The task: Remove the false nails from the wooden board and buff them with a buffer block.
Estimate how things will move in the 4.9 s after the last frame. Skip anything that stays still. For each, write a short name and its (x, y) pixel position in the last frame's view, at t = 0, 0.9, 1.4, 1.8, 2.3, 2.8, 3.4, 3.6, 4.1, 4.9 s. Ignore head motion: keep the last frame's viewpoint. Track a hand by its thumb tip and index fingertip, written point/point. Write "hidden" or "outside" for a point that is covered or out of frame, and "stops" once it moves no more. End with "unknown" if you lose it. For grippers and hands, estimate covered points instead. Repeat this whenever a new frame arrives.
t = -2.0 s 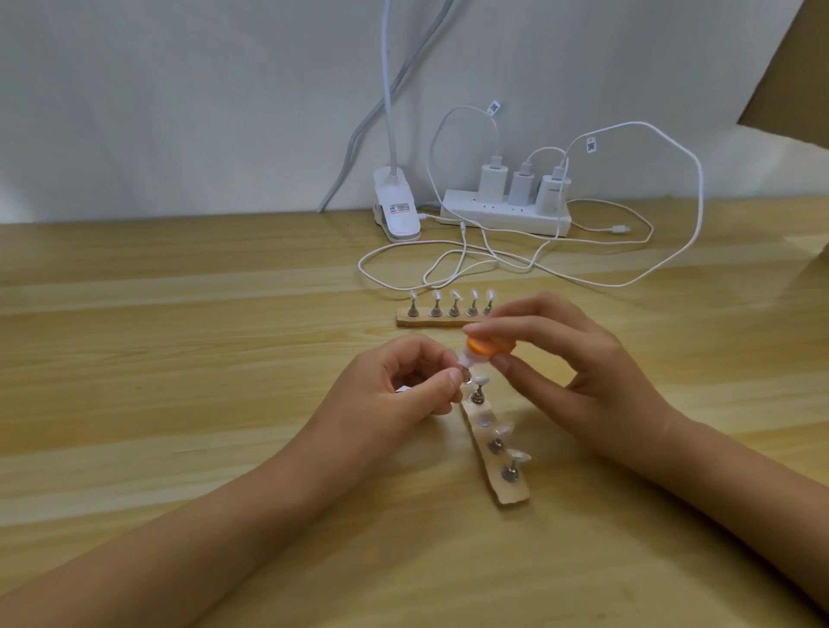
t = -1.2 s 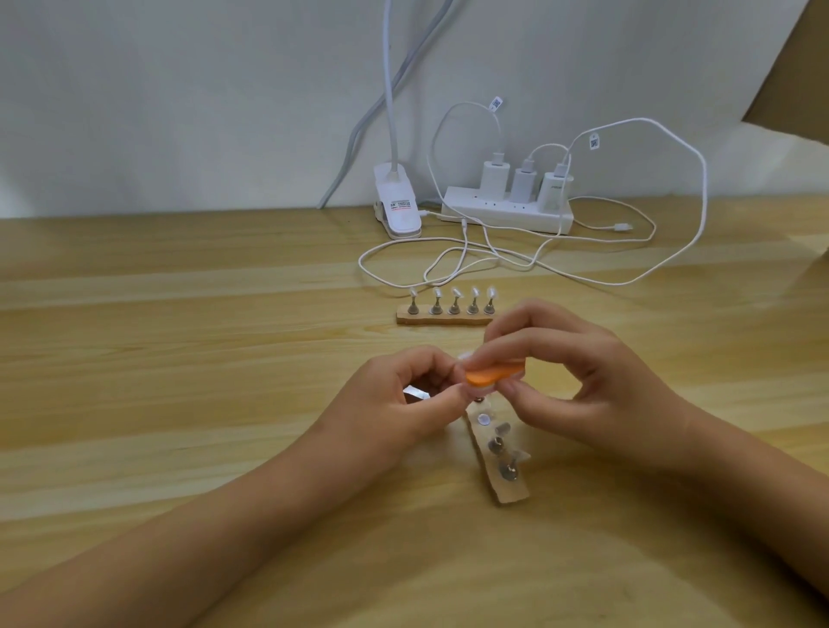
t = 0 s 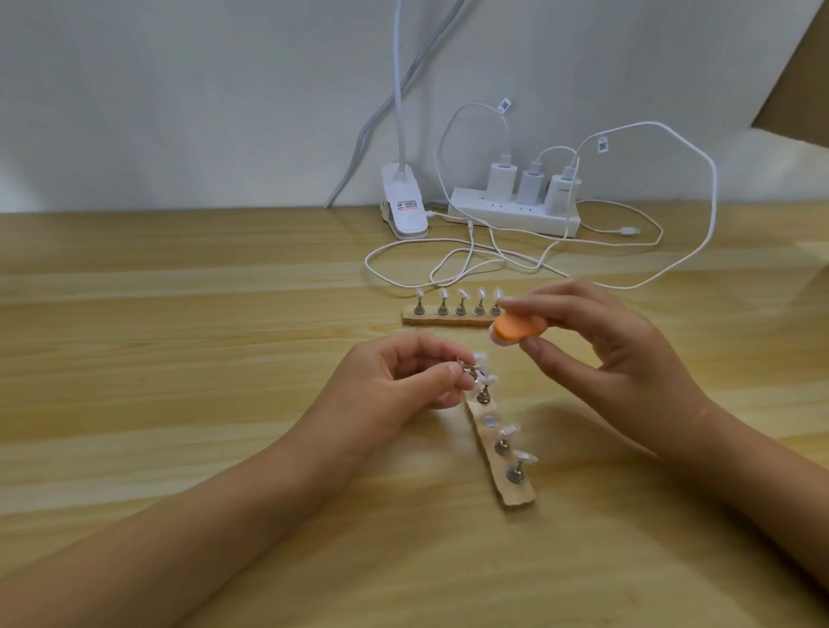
orange and pink buffer block: (518, 328) (499, 352) (490, 367) (483, 367) (465, 401) (523, 327) (510, 312) (481, 340) (491, 330) (465, 388)
false nail on metal stand: (473, 366) (460, 359) hidden hidden hidden (456, 369) (457, 368) (456, 363) (456, 353) hidden
left hand: (456, 370)/(472, 362) (448, 346)/(471, 347) (461, 354)/(479, 366) (466, 359)/(473, 379) (466, 361)/(474, 377) (454, 341)/(457, 373) (457, 341)/(461, 374) (457, 334)/(460, 375) (455, 343)/(442, 399) (452, 352)/(435, 404)
right hand: (519, 343)/(503, 305) (500, 367)/(492, 333) (493, 378)/(479, 345) (493, 370)/(475, 345) (484, 378)/(463, 358) (521, 338)/(512, 301) (494, 332)/(508, 300) (473, 362)/(484, 325) (491, 352)/(487, 314) (479, 382)/(456, 355)

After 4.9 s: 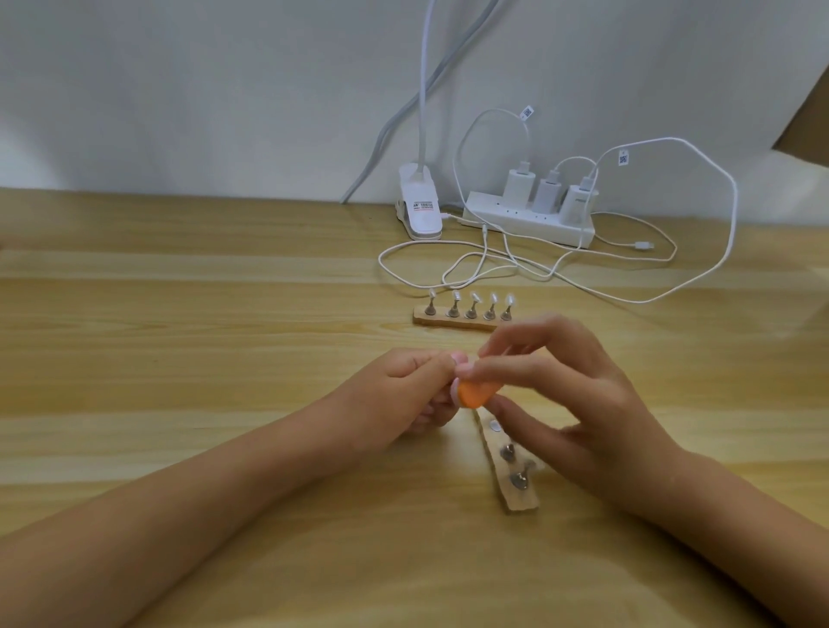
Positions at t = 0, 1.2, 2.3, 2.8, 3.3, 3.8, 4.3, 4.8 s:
orange and pink buffer block: (475, 391) (526, 340) (506, 359) (504, 372) (501, 371) (526, 340) (547, 328) (552, 312)
false nail on metal stand: hidden (475, 363) (483, 366) (482, 372) (478, 368) (475, 364) (482, 368) (500, 393)
left hand: (464, 355)/(446, 405) (470, 350)/(463, 404) (478, 371)/(490, 384) (478, 371)/(492, 403) (484, 371)/(494, 394) (476, 382)/(494, 374) (483, 374)/(500, 359) (499, 402)/(493, 394)
right hand: (490, 386)/(469, 358) (526, 351)/(526, 307) (513, 368)/(496, 336) (520, 361)/(493, 347) (509, 373)/(496, 347) (522, 359)/(514, 328) (547, 342)/(532, 312) (543, 325)/(540, 302)

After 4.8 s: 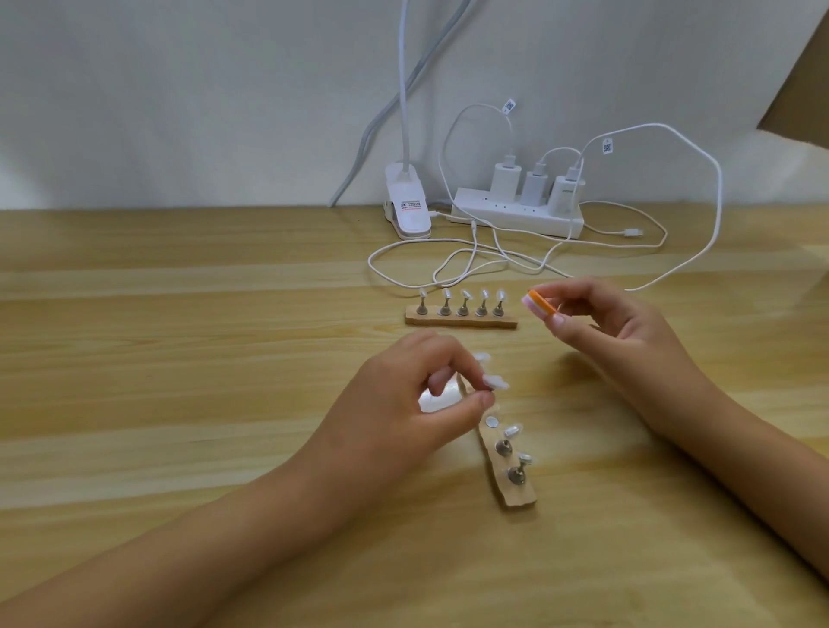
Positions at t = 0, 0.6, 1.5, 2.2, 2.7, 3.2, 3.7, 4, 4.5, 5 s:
orange and pink buffer block: (540, 306) (543, 301) (534, 268) (499, 299) (489, 338) (489, 343) (515, 308) (488, 326) (490, 325) (485, 344)
false nail on metal stand: (492, 390) (497, 410) stops
false nail on metal stand: (505, 442) (508, 441) (503, 419) (464, 340) (480, 362) (473, 358) (479, 360) (470, 352) (463, 344) (469, 356)
left hand: (491, 398)/(485, 391) (496, 439)/(502, 440) (512, 436)/(500, 430) (463, 355)/(469, 340) (476, 368)/(486, 362) (471, 367)/(483, 361) (472, 368)/(485, 364) (477, 362)/(480, 350) (465, 356)/(476, 346) (464, 360)/(477, 361)
right hand: (532, 319)/(529, 296) (546, 319)/(533, 295) (540, 266)/(517, 266) (515, 278)/(504, 282) (490, 314)/(482, 317) (486, 324)/(480, 326) (531, 285)/(515, 282) (499, 311)/(467, 313) (501, 344)/(476, 306) (493, 352)/(471, 325)

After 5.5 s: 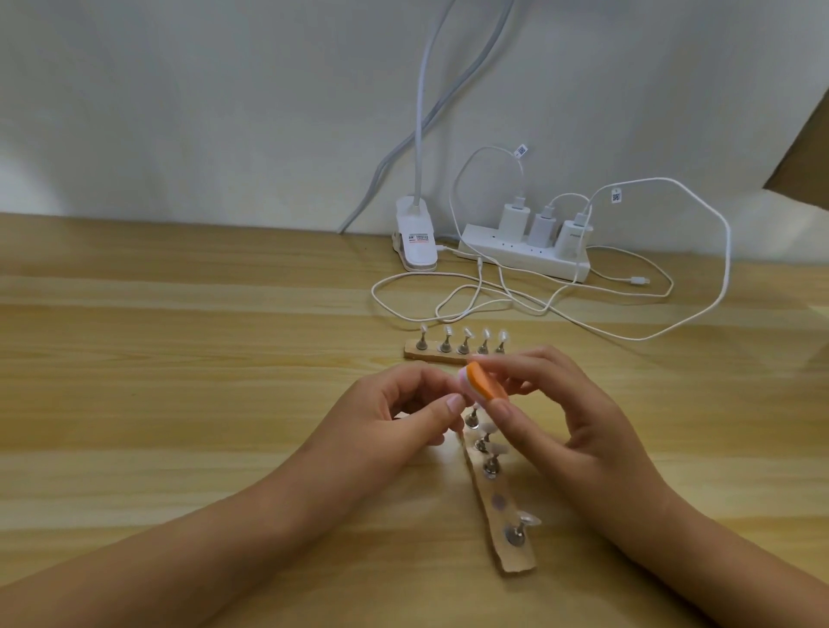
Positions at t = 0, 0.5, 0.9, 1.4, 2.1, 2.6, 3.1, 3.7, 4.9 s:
orange and pink buffer block: (479, 385) (480, 392) (495, 360) (482, 383) (484, 385) (530, 355) (576, 324) (485, 391) (499, 378)
false nail on metal stand: (467, 400) (469, 398) (469, 397) (467, 394) (469, 394) (460, 382) (465, 386) (466, 402) (472, 395)
right hand: (491, 401)/(471, 359) (483, 408)/(468, 366) (501, 382)/(490, 353) (496, 397)/(477, 371) (497, 404)/(473, 378) (713, 267)/(628, 313) (538, 432)/(518, 364) (506, 394)/(480, 355) (506, 396)/(496, 357)

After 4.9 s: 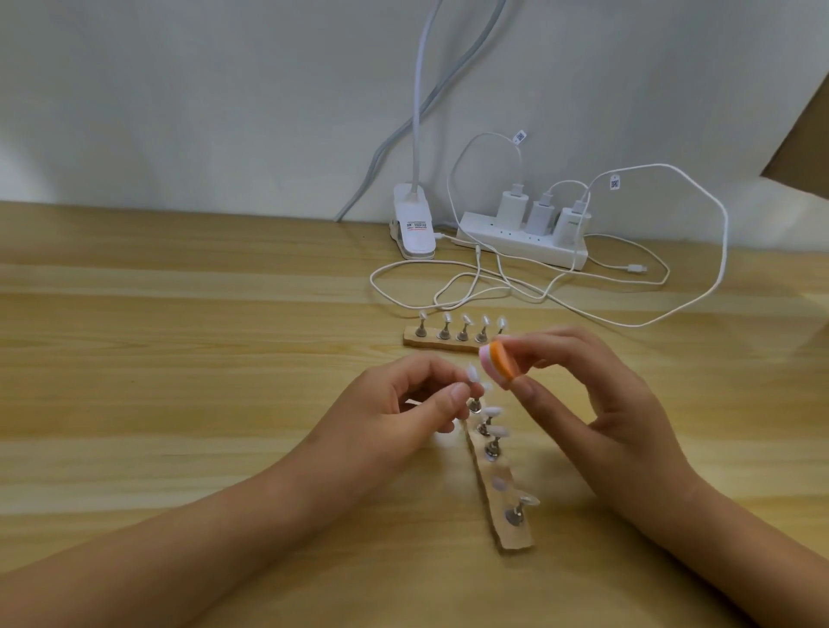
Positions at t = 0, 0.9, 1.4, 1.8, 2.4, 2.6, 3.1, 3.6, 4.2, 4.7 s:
orange and pink buffer block: (499, 363) (515, 361) (494, 375) (499, 373) (494, 381) (493, 385) (498, 385) (506, 376) (506, 383) (510, 368)
false nail on metal stand: (471, 379) (473, 386) (477, 386) (468, 374) (476, 376) (478, 378) (478, 382) (470, 371) (479, 391) (482, 396)
left hand: (473, 390)/(488, 393) (468, 396)/(472, 394) (473, 395)/(481, 387) (481, 397)/(462, 386) (475, 392)/(475, 385) (478, 398)/(472, 390) (477, 396)/(473, 391) (476, 386)/(473, 381) (478, 405)/(493, 403) (474, 408)/(491, 406)
right hand: (506, 381)/(495, 342) (519, 380)/(505, 349) (504, 394)/(488, 363) (507, 390)/(497, 360) (489, 404)/(498, 376) (495, 402)/(497, 379) (495, 407)/(496, 385) (508, 389)/(511, 376) (521, 384)/(496, 350) (517, 373)/(499, 340)

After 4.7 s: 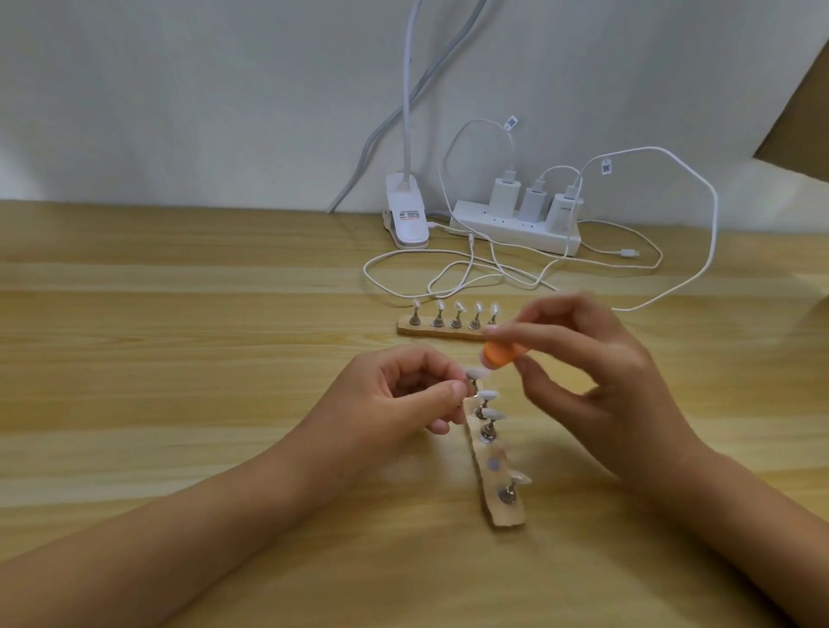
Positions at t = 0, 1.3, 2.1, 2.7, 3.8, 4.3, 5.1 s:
orange and pink buffer block: (503, 352) (486, 378) (488, 367) (488, 370) (500, 356) (494, 363) (495, 363)
left hand: (466, 391)/(483, 389) (475, 386)/(473, 390) (464, 383)/(468, 382) (467, 382)/(469, 381) (478, 389)/(487, 382) stops
right hand: (509, 357)/(490, 324) (500, 379)/(476, 342) (497, 378)/(479, 341) (496, 379)/(479, 344) (518, 357)/(493, 319) (505, 366)/(484, 331) (502, 373)/(483, 340)

